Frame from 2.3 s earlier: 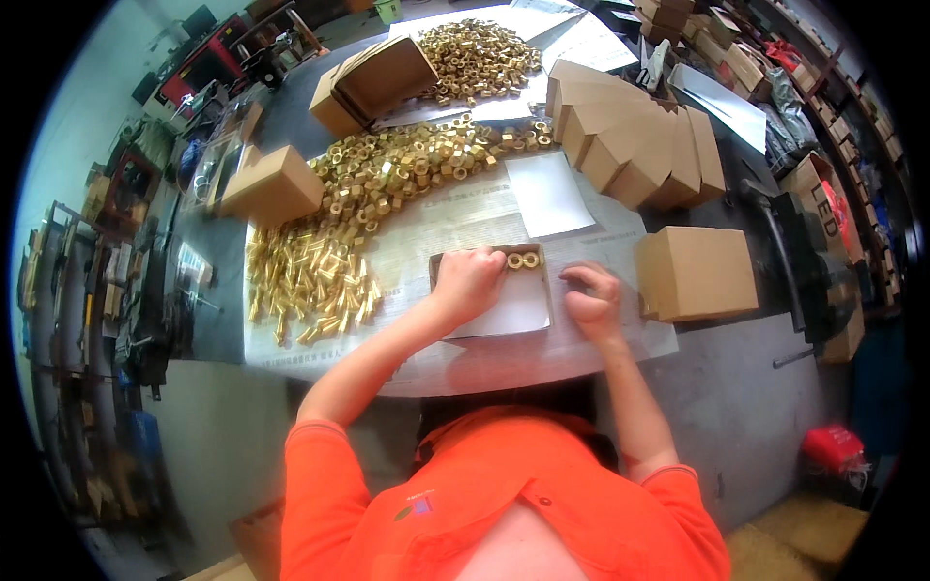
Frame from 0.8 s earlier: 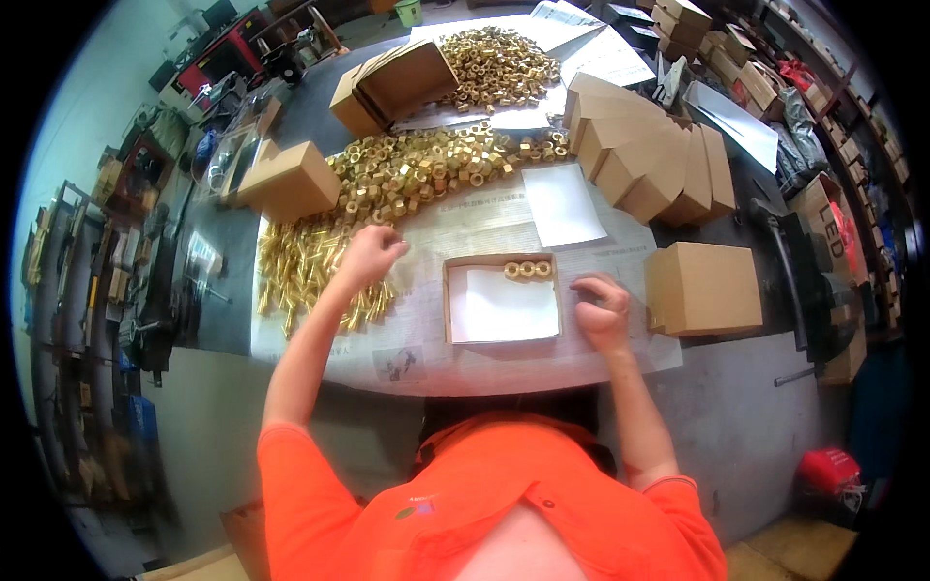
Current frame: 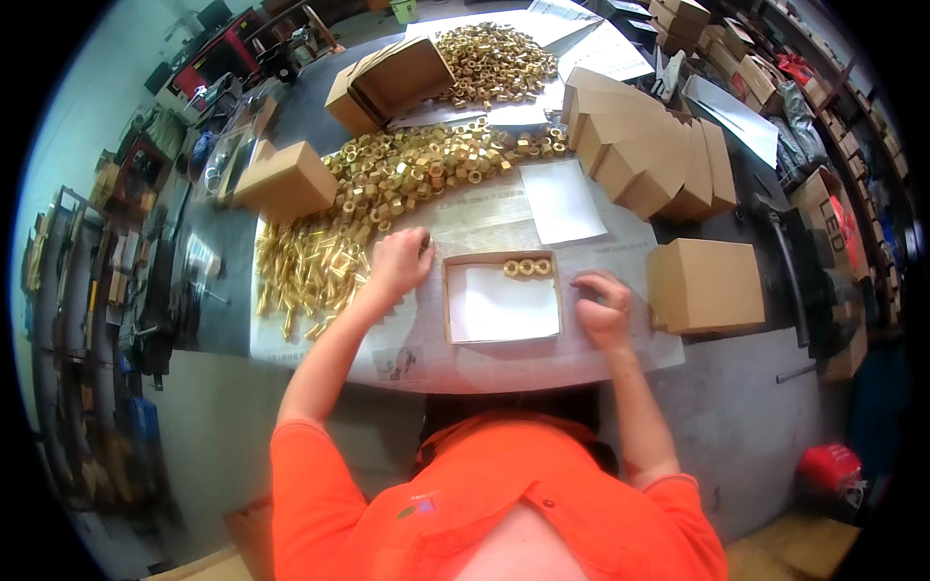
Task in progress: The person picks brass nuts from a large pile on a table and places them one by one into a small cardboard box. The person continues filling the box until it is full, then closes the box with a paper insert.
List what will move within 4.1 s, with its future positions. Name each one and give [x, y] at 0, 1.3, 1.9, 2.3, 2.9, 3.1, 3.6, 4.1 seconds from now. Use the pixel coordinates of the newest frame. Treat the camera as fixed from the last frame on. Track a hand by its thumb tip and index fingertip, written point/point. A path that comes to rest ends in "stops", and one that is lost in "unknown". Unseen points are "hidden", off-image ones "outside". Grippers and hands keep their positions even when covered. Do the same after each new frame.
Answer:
brass hex nut: [426, 243] [496, 268] stops
brass hex nut: hidden hidden [409, 237] [428, 239] [423, 236] [421, 234] [481, 267] [480, 270]
left hand: [433, 249]/[423, 246] [411, 219]/[407, 222] [413, 238]/[406, 239] [425, 220]/[418, 230] [429, 243]/[419, 240] [427, 242]/[421, 238] [480, 278]/[469, 277] [436, 226]/[433, 222]

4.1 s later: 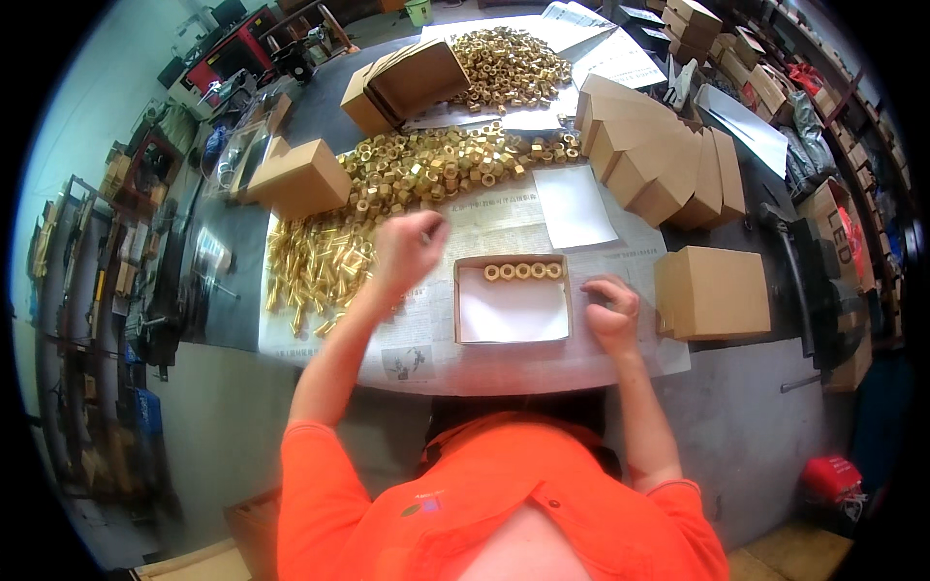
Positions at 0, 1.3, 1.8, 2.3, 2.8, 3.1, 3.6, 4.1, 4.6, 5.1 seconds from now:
brass hex nut: hidden [412, 220] [412, 220] [411, 217] [439, 253] [463, 292] stops
brass hex nut: hidden hidden hidden hidden hidden hidden hidden hidden [382, 218] [460, 262]
left hand: [448, 227]/[445, 223] [476, 282]/[473, 276] [476, 278]/[476, 275] [417, 226]/[408, 220] [444, 260]/[441, 254] [467, 299]/[466, 292] [474, 293]/[471, 285] [379, 240]/[380, 223] [380, 235]/[373, 224] [473, 275]/[473, 275]

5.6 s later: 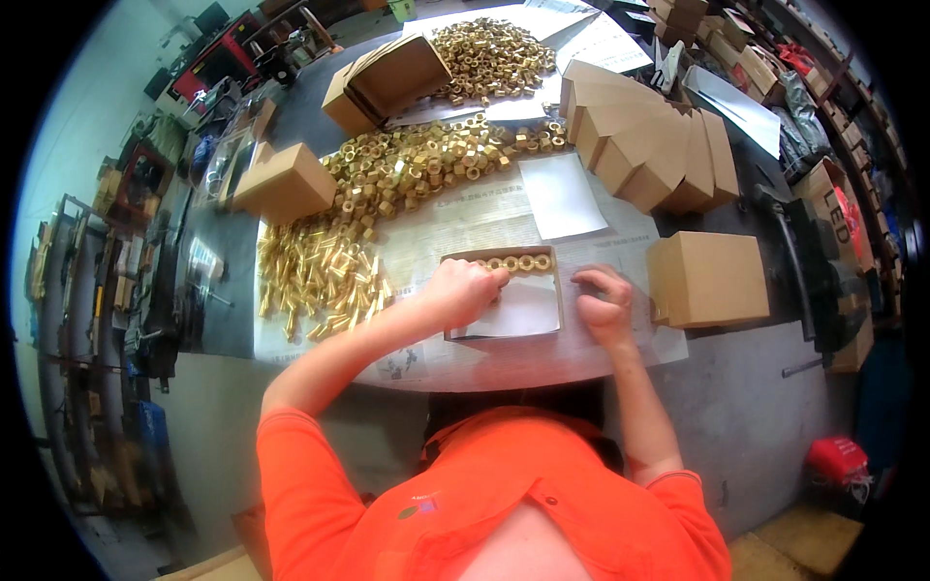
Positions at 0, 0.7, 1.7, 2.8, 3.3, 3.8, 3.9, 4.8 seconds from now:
brass hex nut: [497, 288] [473, 281] stops
brass hex nut: hidden hidden [367, 232] [415, 243] [468, 267] [490, 282] stops
left hand: [495, 295]/[490, 288] [478, 294]/[468, 296] [368, 237]/[365, 229] [413, 257]/[413, 236] [465, 279]/[466, 259] [489, 293]/[478, 276] [489, 294]/[479, 276] [493, 289]/[482, 285]

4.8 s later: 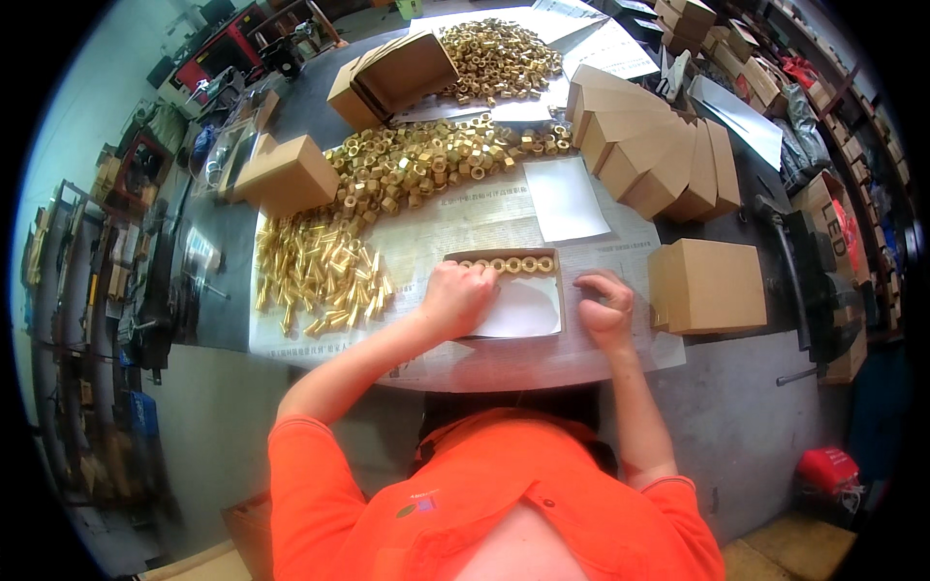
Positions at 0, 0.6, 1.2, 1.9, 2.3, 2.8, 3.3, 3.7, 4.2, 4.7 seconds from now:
brass hex nut: hidden hidden [387, 198] [472, 247] [514, 291] [508, 282] stops
brass hex nut: hidden hidden hidden hidden hidden hidden hidden [396, 209] [420, 207] [418, 229]
left hand: [494, 289]/[483, 285] [385, 231]/[388, 221] [392, 215]/[385, 198] [484, 260]/[467, 253] [510, 302]/[502, 290] [516, 292]/[498, 292] [473, 243]/[463, 239] [398, 221]/[393, 213] [423, 215]/[411, 217] [418, 240]/[412, 227]

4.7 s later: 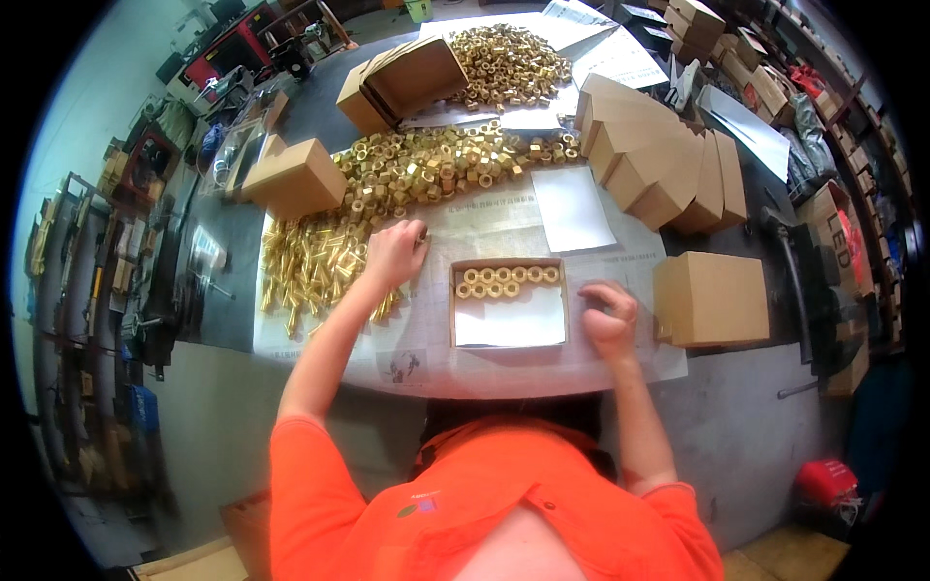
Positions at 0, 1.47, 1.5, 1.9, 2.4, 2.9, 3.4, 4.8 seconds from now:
brass hex nut: [424, 235] [527, 288] stops
brass hex nut: hidden hidden hidden [400, 212] [427, 241] [424, 230] [425, 234] [542, 287]
left hand: [424, 245]/[418, 233] [416, 221]/[413, 216] [403, 220]/[397, 212] [405, 219]/[395, 216] [431, 237]/[425, 243] [429, 236]/[419, 231] [423, 243]/[423, 230] [428, 204]/[430, 185]

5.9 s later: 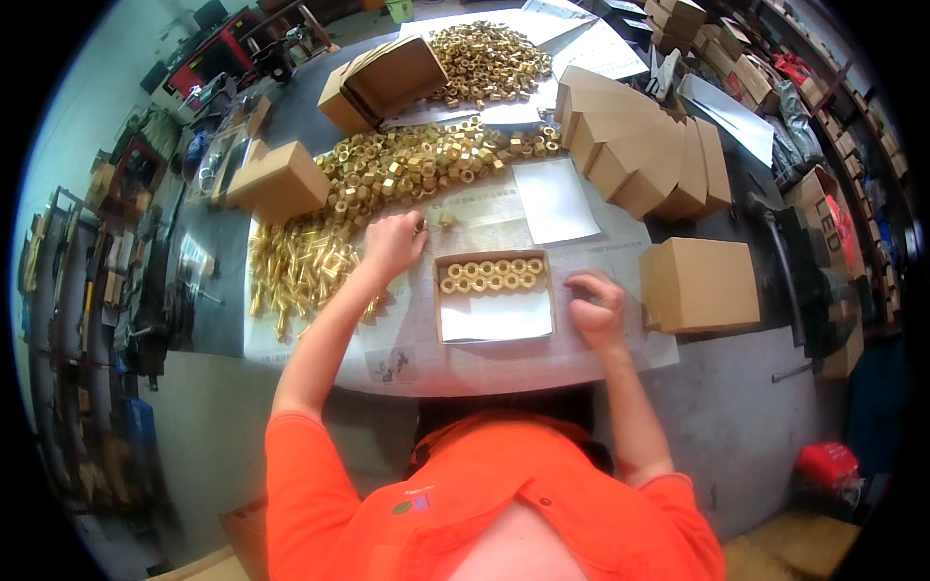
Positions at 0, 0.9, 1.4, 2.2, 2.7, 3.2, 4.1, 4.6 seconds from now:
brass hex nut: [421, 225] [538, 292] stops
brass hex nut: [446, 221] [446, 221] [446, 221] [445, 206] [445, 204] [508, 295] [523, 295] [523, 295]
brass hex nut: hidden [384, 223] [384, 223] [384, 223] [384, 223] [384, 223] [384, 223] [405, 225]
left hand: [423, 234]/[415, 229] [533, 303]/[528, 296] [536, 300]/[531, 288] [448, 203]/[444, 191] [449, 212]/[440, 207] [512, 300]/[510, 294] [477, 249]/[468, 245] [404, 219]/[400, 222]

